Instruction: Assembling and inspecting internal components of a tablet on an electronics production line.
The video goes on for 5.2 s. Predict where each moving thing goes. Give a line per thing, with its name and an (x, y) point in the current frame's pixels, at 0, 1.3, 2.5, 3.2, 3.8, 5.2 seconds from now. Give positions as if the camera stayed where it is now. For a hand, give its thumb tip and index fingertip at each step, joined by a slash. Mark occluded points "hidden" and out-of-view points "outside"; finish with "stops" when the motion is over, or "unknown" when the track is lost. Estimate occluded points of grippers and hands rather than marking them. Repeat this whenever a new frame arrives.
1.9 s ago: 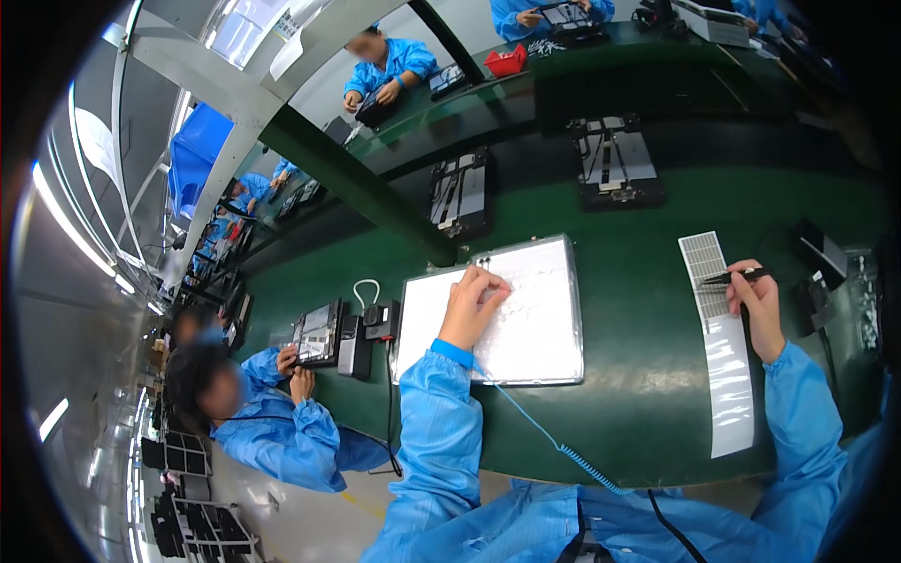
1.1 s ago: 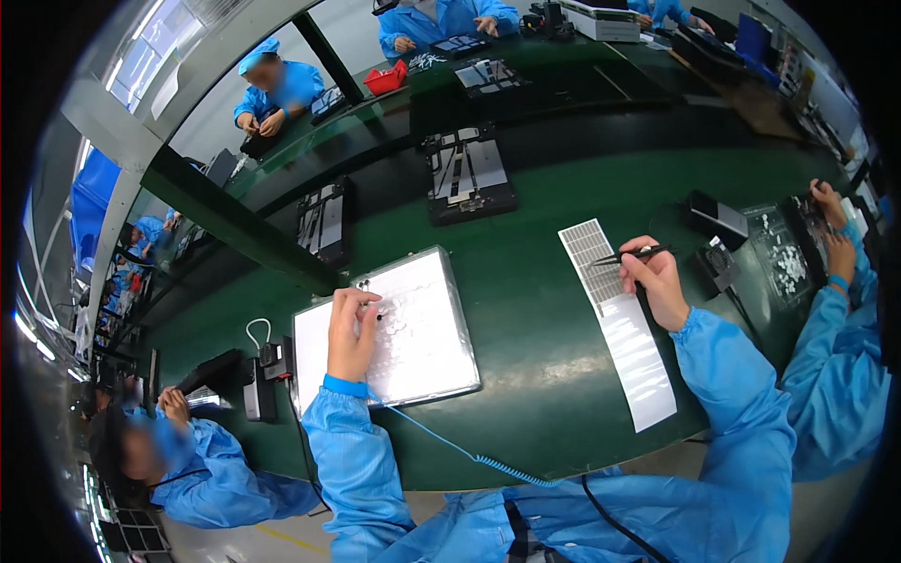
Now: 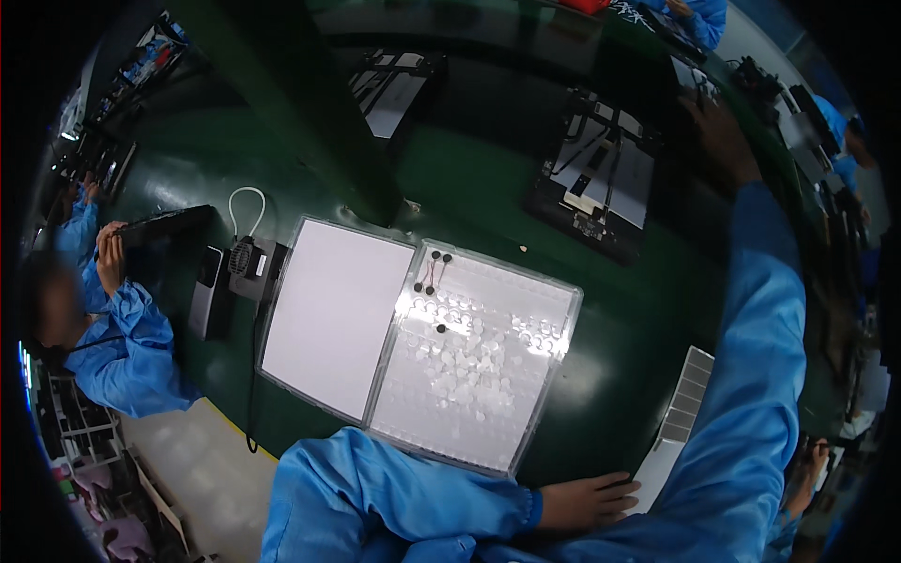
black tweezers: hidden hidden (684, 399) (652, 401) (695, 397) (719, 418)
open tablet chassis: (694, 80) (622, 532) (594, 517) (591, 512) (587, 503) (596, 507)
left hand: (594, 527)/(622, 512) (556, 509)/(576, 444) (570, 450)/(593, 405) (562, 448)/(587, 433) (558, 441)/(589, 435) (673, 436)/(698, 408)
right hand: (701, 118)/(683, 96) (701, 458)/(715, 430) (666, 395)/(650, 394) (635, 402)/(625, 401) (671, 399)/(666, 384) (724, 415)/(713, 405)

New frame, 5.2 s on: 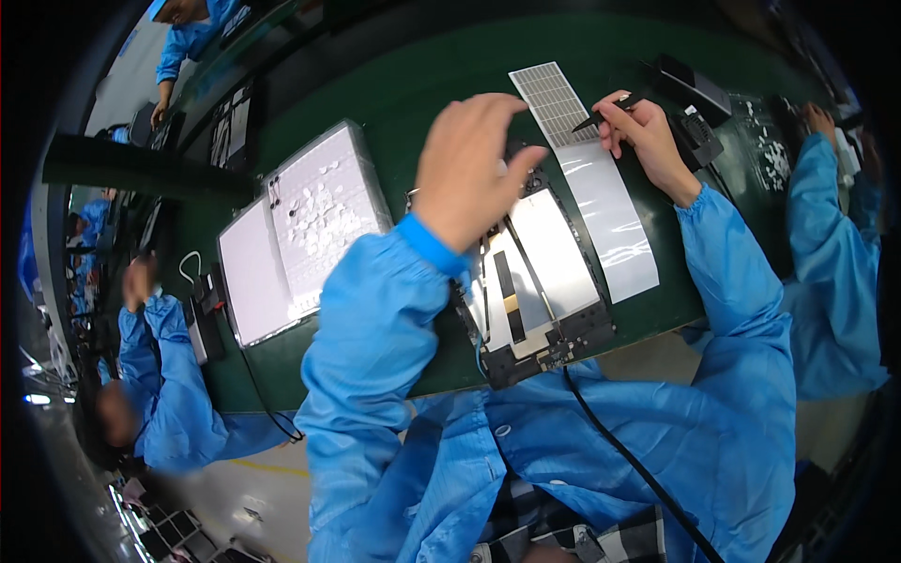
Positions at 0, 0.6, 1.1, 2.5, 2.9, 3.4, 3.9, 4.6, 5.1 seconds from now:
black tweezers: (607, 113) (535, 120) (545, 116) (374, 140) (320, 162) (334, 152) (335, 158) (354, 103) (553, 124)
small black coin motor with wires: hidden hidden hidden (294, 195) (311, 186) (316, 180) (319, 181) (310, 141) (507, 156)
left hand: (533, 149)/(520, 107) (479, 199)/(489, 171) (484, 207)/(507, 179) (284, 181)/(283, 181) (301, 177)/(300, 179) (300, 181)/(300, 176) (313, 188)/(321, 182) (315, 195)/(310, 195) (459, 191)/(450, 157)
right hand: (604, 104)/(590, 109) (519, 123)/(521, 131) (519, 127)/(522, 124) (347, 159)/(340, 159) (310, 201)/(295, 173) (315, 188)/(309, 162) (320, 193)/(316, 168) (319, 144)/(323, 117) (521, 160)/(522, 132)

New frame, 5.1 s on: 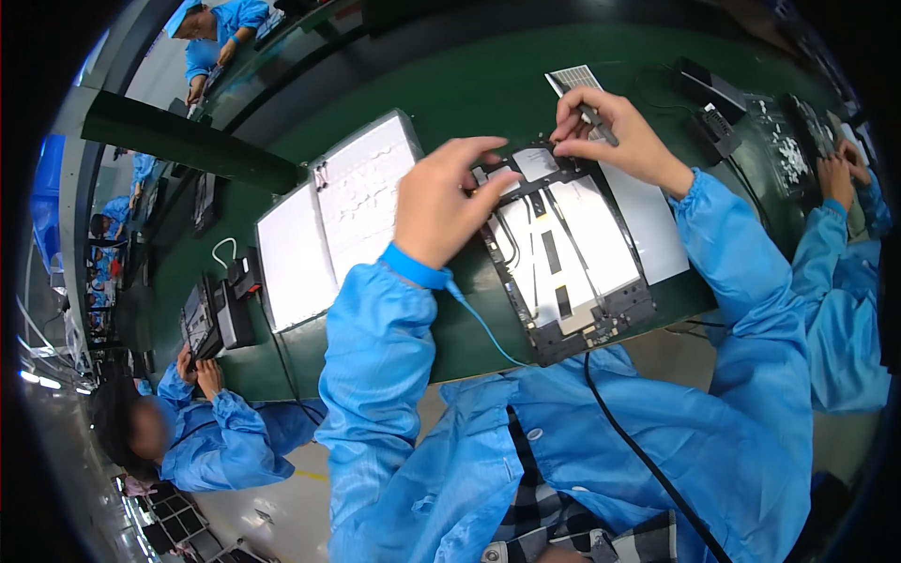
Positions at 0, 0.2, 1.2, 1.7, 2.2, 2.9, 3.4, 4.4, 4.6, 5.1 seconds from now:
black tweezers: (591, 117) (591, 138) (578, 136) (580, 140) (576, 141) (664, 221) hidden hidden hidden hidden
open tablet chassis: (563, 251) (565, 256) (568, 253) (571, 251) (568, 250) (541, 235) (437, 36) (353, 76) stops
open tablet chassis: hidden hidden hidden hidden hidden outside outside outside outside (611, 12)
small black coin motor with wires: (550, 145) (553, 169) (567, 170) (568, 173) (562, 173) hidden hidden hidden hidden hidden
left hand: (508, 175)/(499, 145) (547, 178)/(542, 156) (560, 183)/(547, 186) (562, 184)/(552, 183) (549, 180)/(538, 175) (547, 265)/(482, 192) (536, 179)/(527, 153) (597, 216)/(608, 234) (601, 217)/(606, 238) (543, 175)/(588, 180)
right hand: (563, 149)/(564, 124) (566, 167)/(565, 140) (565, 167)/(554, 133) (568, 170)/(556, 135) (562, 171)/(553, 138) (624, 216)/(650, 191) (502, 8)/outside outside outside outside

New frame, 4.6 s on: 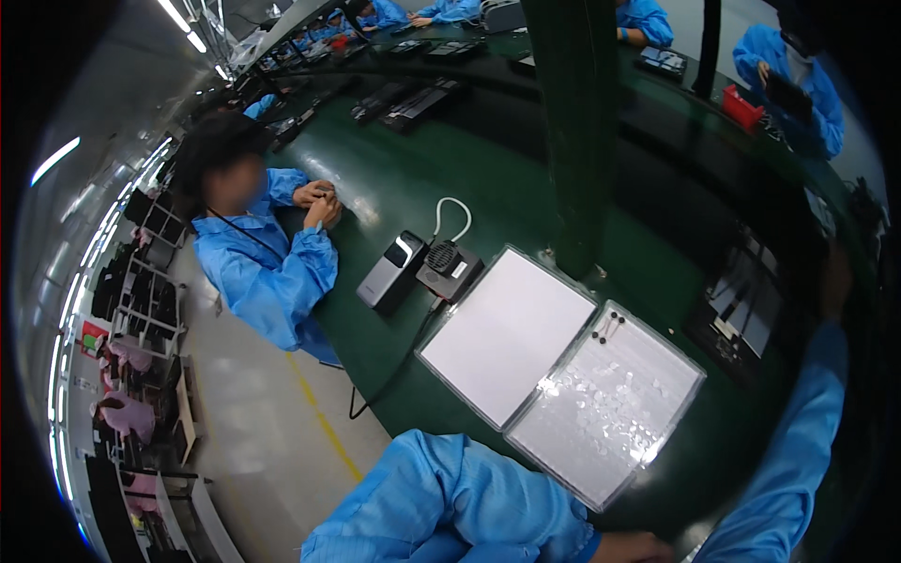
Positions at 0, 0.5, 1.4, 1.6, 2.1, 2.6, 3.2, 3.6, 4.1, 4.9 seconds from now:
black tweezers: hidden hidden (764, 508) (767, 515) (743, 511) (744, 518) (774, 522) (758, 516) (759, 519) (752, 477)
open tablet chassis: (821, 215) (820, 481) (650, 522) stops
left hand: outside (684, 506)/(690, 530) (620, 525)/(656, 474) (692, 532)/(726, 508) (720, 506)/(745, 482) (725, 502)/(730, 489) (709, 529)/(725, 526) (704, 532)/(715, 530) (703, 534)/(716, 530) (665, 474)/(694, 445)

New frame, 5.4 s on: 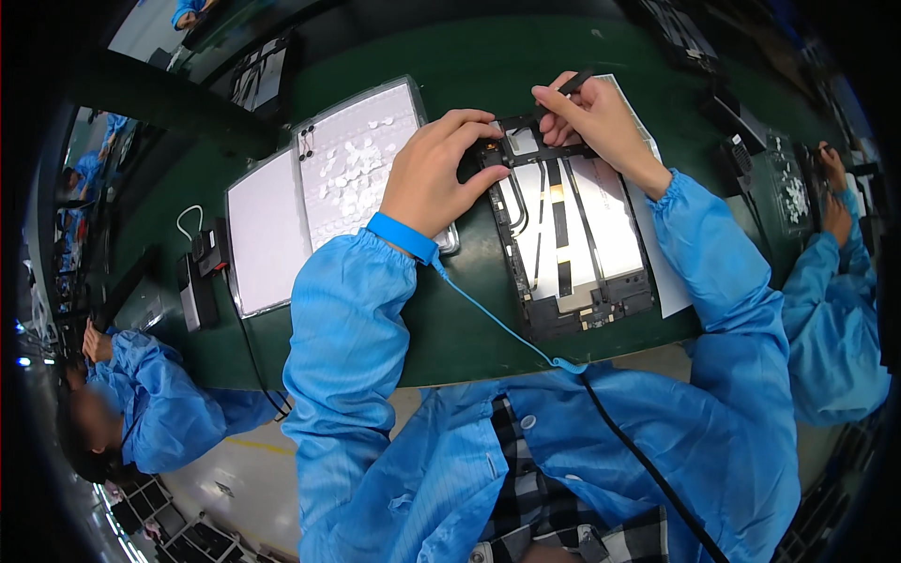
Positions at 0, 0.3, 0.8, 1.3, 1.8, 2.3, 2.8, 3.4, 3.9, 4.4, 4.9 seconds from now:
black tweezers: (559, 96) (556, 97) (691, 132) (687, 133) (701, 125) (695, 129) (696, 126) (613, 101) (608, 105) (616, 91) (633, 106)
left hand: (501, 168)/(494, 136) (497, 165)/(514, 147) (627, 189)/(636, 169) (641, 188)/(643, 169) (645, 192)/(651, 166) (648, 184)/(647, 166) (647, 188)/(647, 168) (551, 155)/(549, 122) (558, 156)/(560, 128) (567, 161)/(572, 135) (318, 142)/(309, 141)
right hand: (538, 91)/(541, 106) (539, 92)/(544, 105) (681, 119)/(672, 124) (678, 123)/(670, 128) (691, 111)/(681, 116) (686, 117)/(677, 124) (687, 116)/(678, 120) (601, 87)/(600, 103) (596, 94)/(596, 109) (611, 85)/(601, 81) (607, 87)/(586, 82)

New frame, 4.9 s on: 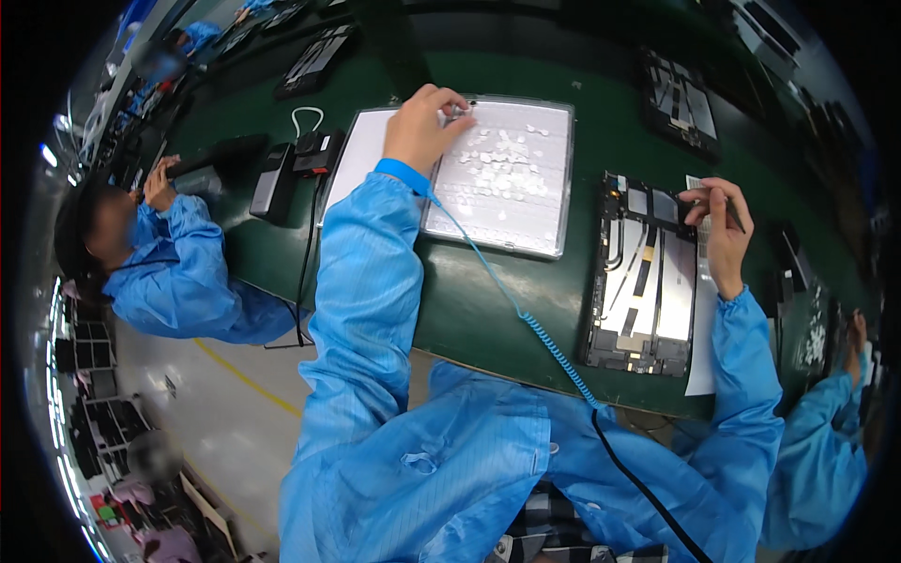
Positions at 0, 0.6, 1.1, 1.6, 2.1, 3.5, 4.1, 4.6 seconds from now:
black tweezers: (725, 210) (560, 99) (537, 121) (534, 103) (516, 98) (668, 182) (702, 210) (704, 211)
open tablet chassis: (646, 276) (646, 276) (646, 276) (646, 276) (646, 276) (646, 276) (634, 290) (632, 288)
small black coin motor with wires: (453, 113) (478, 102) (497, 118) (508, 111) (499, 117) (629, 181) (679, 219) (677, 224)
left hand: (470, 115)/(462, 110) (473, 110)/(463, 116) (488, 118)/(476, 110) (493, 114)/(492, 112) (495, 118)/(492, 118) (622, 192)/(623, 165) (677, 224)/(673, 217) (674, 228)/(667, 221)
right hand: (713, 187)/(699, 177) (530, 93)/(519, 93) (511, 125)/(508, 115) (513, 116)/(514, 104) (506, 126)/(506, 112) (638, 190)/(638, 179) (685, 214)/(689, 186) (679, 222)/(686, 194)

